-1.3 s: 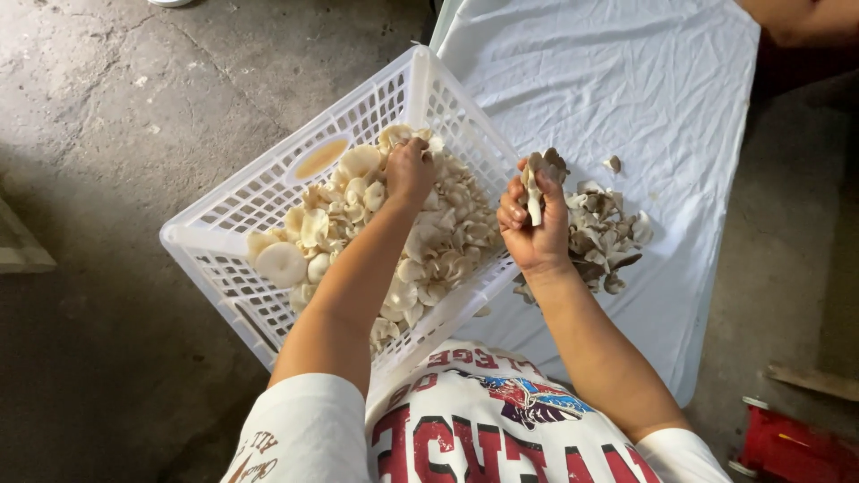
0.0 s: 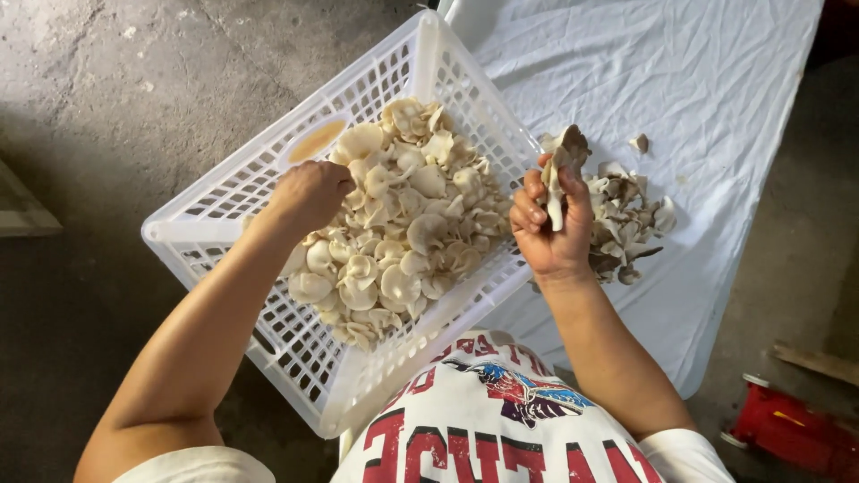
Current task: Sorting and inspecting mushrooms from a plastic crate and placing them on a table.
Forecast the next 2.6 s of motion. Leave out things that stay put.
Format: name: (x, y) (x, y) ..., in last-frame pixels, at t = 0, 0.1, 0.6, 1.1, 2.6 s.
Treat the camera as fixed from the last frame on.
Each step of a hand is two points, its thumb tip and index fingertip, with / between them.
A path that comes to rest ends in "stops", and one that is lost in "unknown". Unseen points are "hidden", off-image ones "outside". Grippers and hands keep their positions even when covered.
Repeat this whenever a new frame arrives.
grey-brown oyster mushroom bunch with white stem: (560, 170) (559, 171) (555, 176) (556, 177) (540, 184)
left hand: (349, 188)/(350, 191) (351, 198)/(356, 191) (364, 201)/(358, 197) (375, 194)/(390, 188) outside
right hand: (566, 171)/(544, 160) (566, 171)/(543, 158) (569, 173)/(546, 161) (569, 172)/(547, 159) (545, 173)/(527, 165)

